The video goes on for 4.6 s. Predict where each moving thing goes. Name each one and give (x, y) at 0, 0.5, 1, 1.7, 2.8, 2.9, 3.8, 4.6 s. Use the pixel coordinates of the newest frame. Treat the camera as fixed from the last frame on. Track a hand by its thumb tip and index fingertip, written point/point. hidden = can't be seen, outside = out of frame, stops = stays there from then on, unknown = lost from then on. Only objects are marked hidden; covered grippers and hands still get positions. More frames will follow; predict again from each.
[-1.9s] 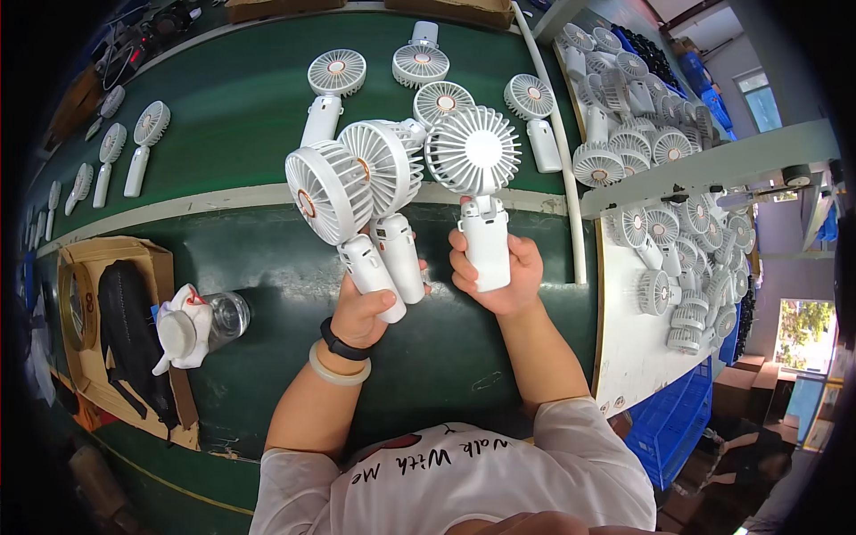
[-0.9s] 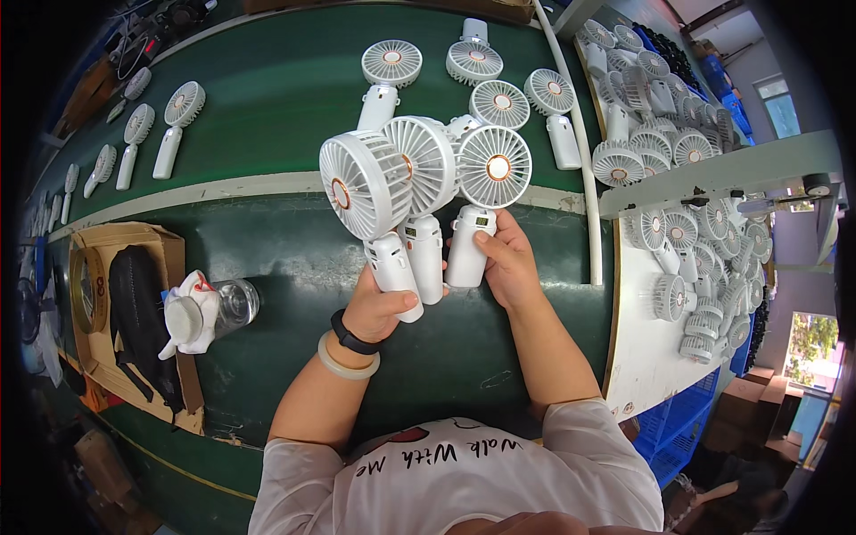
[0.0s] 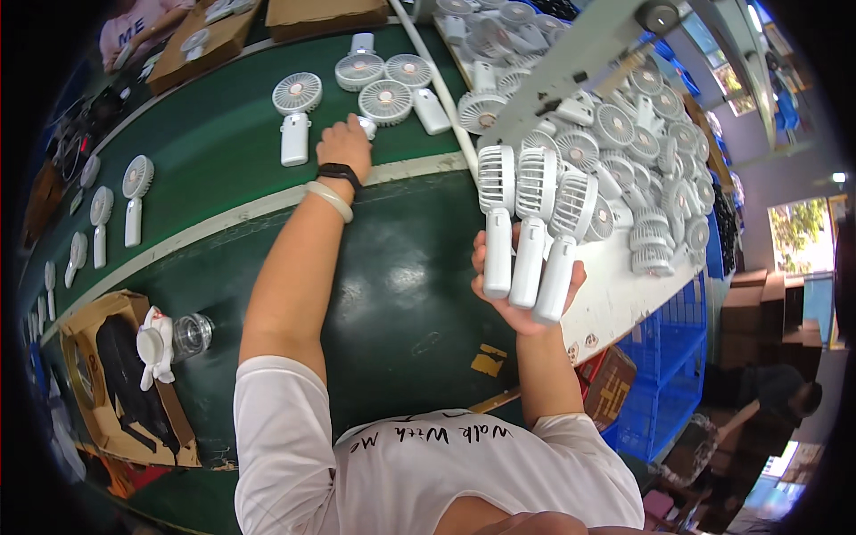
pair of white handheld fans: (516, 214) (568, 257) (571, 240) (568, 252) stops
white handheld fan: (564, 241) (583, 231) (584, 211) (581, 227) stops
white handheld fan: (373, 115) (295, 218) (290, 243) (258, 237) (268, 235) (265, 230) (262, 241) (263, 234)
white handheld fan: (296, 115) (296, 115) (296, 115) (323, 103) (281, 195) (289, 192) (311, 194) (278, 207)
left hand: (367, 145)/(352, 119) (284, 252)/(321, 228) (341, 257)/(322, 228) (309, 255)/(305, 229) (303, 258)/(299, 234) (304, 258)/(293, 232) (318, 274)/(315, 240) (304, 277)/(302, 230)
right hand: (588, 266)/(521, 225) (572, 294)/(595, 252) (587, 269)/(612, 244) (352, 129)/(381, 99) (390, 196)/(342, 199) (387, 197)/(346, 198) (359, 223)/(353, 207) (406, 131)/(433, 117)

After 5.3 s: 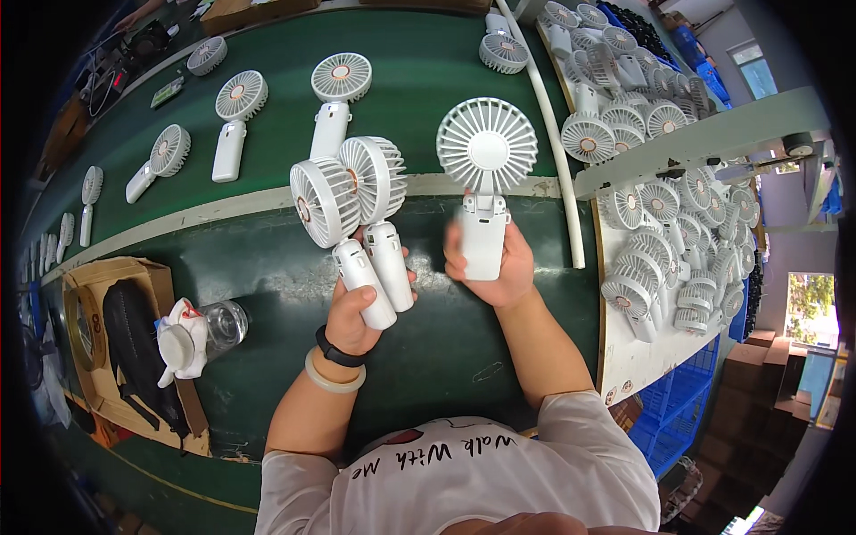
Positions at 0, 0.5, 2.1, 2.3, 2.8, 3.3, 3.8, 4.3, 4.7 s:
white handheld fan: (342, 241) (344, 241) (614, 275) (652, 303) (749, 201) hidden hidden hidden hidden
white handheld fan: (380, 218) (382, 218) (644, 293) (663, 320) (753, 204) hidden hidden hidden hidden
white handheld fan: (486, 190) (461, 205) (664, 329) (676, 356) (756, 205) hidden hidden hidden hidden
white handheld fan: (336, 103) (336, 103) (336, 103) (336, 103) (336, 103) (336, 103) (494, 103) (530, 125) (443, 204)
left hand: (372, 288)/(375, 228) (378, 292)/(374, 226) (394, 265)/(392, 240) (388, 266)/(388, 244) (386, 273)/(387, 262) (411, 278)/(419, 263) (511, 175)/(497, 139) (498, 164)/(532, 159) (420, 269)/(445, 232)
right hand: (510, 209)/(463, 194) (455, 232)/(458, 204) (670, 355)/(620, 301) (660, 388)/(641, 322) (755, 190)/(747, 191) (756, 195)/(749, 187) (655, 379)/(649, 346) (623, 354)/(614, 330) (577, 347)/(566, 329)

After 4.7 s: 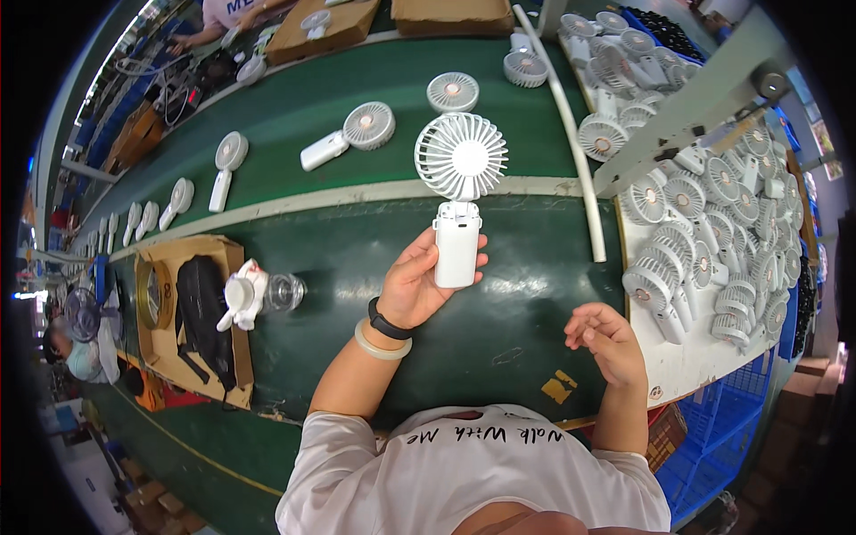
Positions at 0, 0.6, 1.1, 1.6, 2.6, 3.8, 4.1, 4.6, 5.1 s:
white handheld fan: (459, 198) (361, 245) (241, 268) (285, 201) (248, 237) (391, 257) (398, 254) (398, 249) (381, 249)
white handheld fan: (348, 136) (348, 136) (348, 136) (348, 136) (348, 136) (433, 115) (421, 119) (382, 200) (386, 195)
left hand: (435, 246)/(461, 221) (343, 307)/(359, 265) (256, 336)/(270, 291) (303, 279)/(299, 242) (248, 317)/(276, 273) (381, 266)/(382, 250) (382, 266)/(386, 250) (377, 264)/(382, 250) (363, 261)/(370, 244)
right hand: (586, 332)/(576, 314) (365, 283)/(359, 245) (259, 292)/(258, 260) (385, 299)/(385, 273) (256, 332)/(241, 289) (421, 144)/(434, 126) (453, 144)/(471, 126) (464, 218)/(426, 213) (476, 212)/(427, 209)

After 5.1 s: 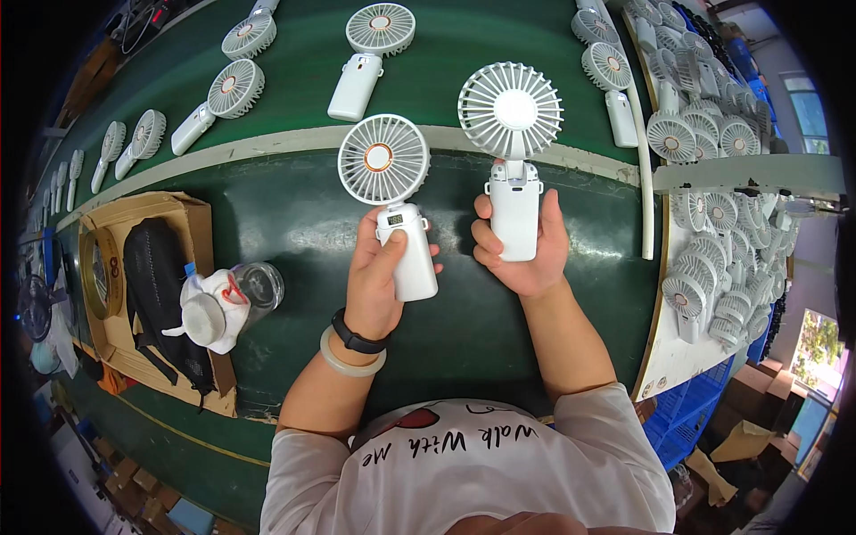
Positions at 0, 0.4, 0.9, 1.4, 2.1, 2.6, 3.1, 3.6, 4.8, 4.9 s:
white handheld fan: (396, 205) (387, 197) (395, 215) (380, 213) (370, 224) (361, 213) (372, 210) (374, 213) (388, 218) (389, 220)
white handheld fan: (512, 160) (493, 181) (511, 183) (514, 185) (378, 182) (386, 195) (412, 193) (395, 193) (351, 217) (355, 220)
white handheld fan: (369, 56) (369, 56) (369, 56) (369, 56) (476, 58) (523, 156) (505, 172) (488, 170) outside outside
white handheld fan: (218, 103) (218, 103) (218, 103) (218, 103) (218, 103) (218, 103) (218, 103) (218, 103) (478, 40) (511, 46)
left hand: (399, 232)/(400, 205) (437, 258)/(404, 203) (443, 267)/(433, 239) (425, 264)/(427, 206) (429, 274)/(420, 206) (391, 256)/(420, 191) (379, 257)/(428, 217) (387, 260)/(430, 223) (422, 286)/(447, 215) (424, 285)/(448, 216)
right hand: (559, 189)/(498, 173) (497, 206)/(477, 182) (498, 207)/(487, 184) (490, 207)/(489, 183) (457, 83)/(500, 66) (564, 191)/(504, 160) (534, 209)/(491, 173) (492, 209)/(474, 174) (471, 68)/(507, 48) (503, 71)/(539, 54)

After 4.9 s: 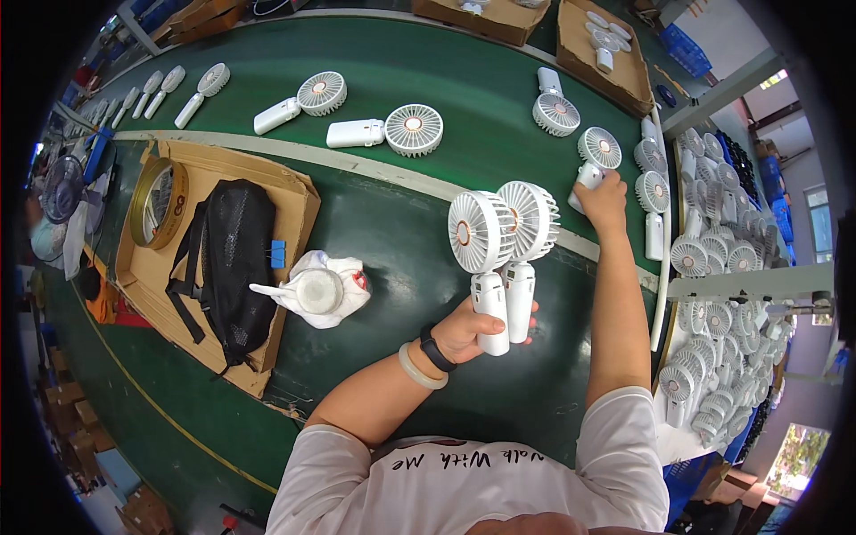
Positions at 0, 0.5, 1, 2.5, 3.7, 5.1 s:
white handheld fan: (484, 272) (483, 273) (479, 273) (476, 267) (461, 267) (465, 267)
white handheld fan: (524, 259) (519, 264) (513, 260) (511, 264) (492, 250) (495, 253)
white handheld fan: (594, 166) (608, 224) (577, 248) (524, 260) (620, 58) (620, 58)
white handheld fan: (387, 131) (387, 131) (387, 131) (387, 131) (552, 163) (595, 245)
left hand: (503, 326)/(524, 282) (500, 330)/(518, 283) (498, 327)/(513, 280) (472, 308)/(523, 288) (492, 318)/(505, 277) (494, 315)/(507, 278)
right hand: (577, 180)/(605, 172) (627, 272)/(594, 251) (579, 282)/(570, 250) (544, 283)/(534, 276) (508, 175)/(526, 162) (561, 263)/(554, 242)

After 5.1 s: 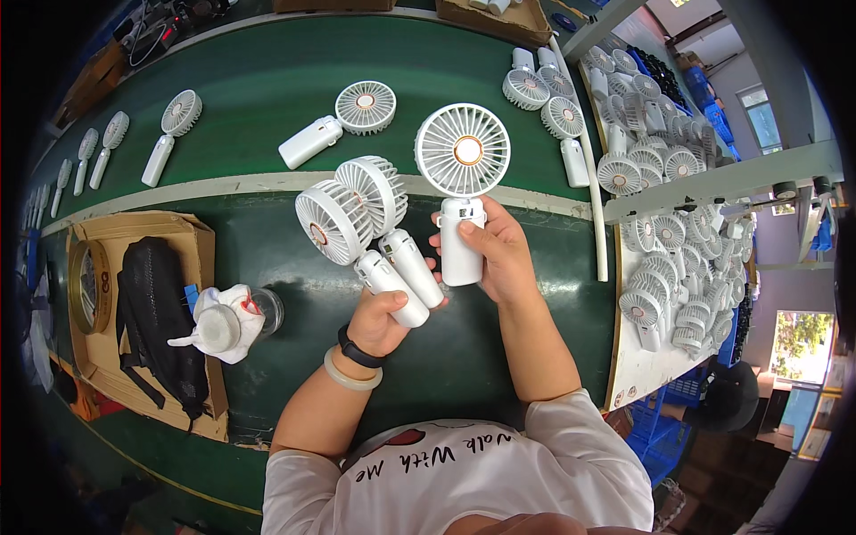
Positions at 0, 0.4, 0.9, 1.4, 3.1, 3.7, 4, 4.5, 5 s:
white handheld fan: (362, 254) (365, 257) (365, 259) (351, 256) (585, 260) (725, 273) (739, 202) (737, 218) hidden
white handheld fan: (391, 230) (394, 232) (394, 233) (387, 236) (616, 273) (728, 280) (742, 205) (739, 220) hidden
white handheld fan: (463, 195) (460, 199) (458, 202) (425, 218) (642, 311) (731, 287) (746, 208) (743, 223) hidden
left hand: (405, 296)/(414, 252) (410, 299)/(415, 243) (410, 303)/(418, 239) (363, 306)/(420, 252) (430, 299)/(433, 265) (408, 300)/(411, 280) (406, 292)/(406, 269) (414, 292)/(417, 270) (592, 345)/(599, 346)
right hand: (461, 221)/(451, 199) (458, 224)/(451, 203) (453, 225)/(447, 209) (448, 237)/(432, 227) (642, 322)/(587, 268) (720, 279)/(713, 270) (747, 211)/(747, 222) (734, 236)/(734, 234) (757, 500)/(740, 521)

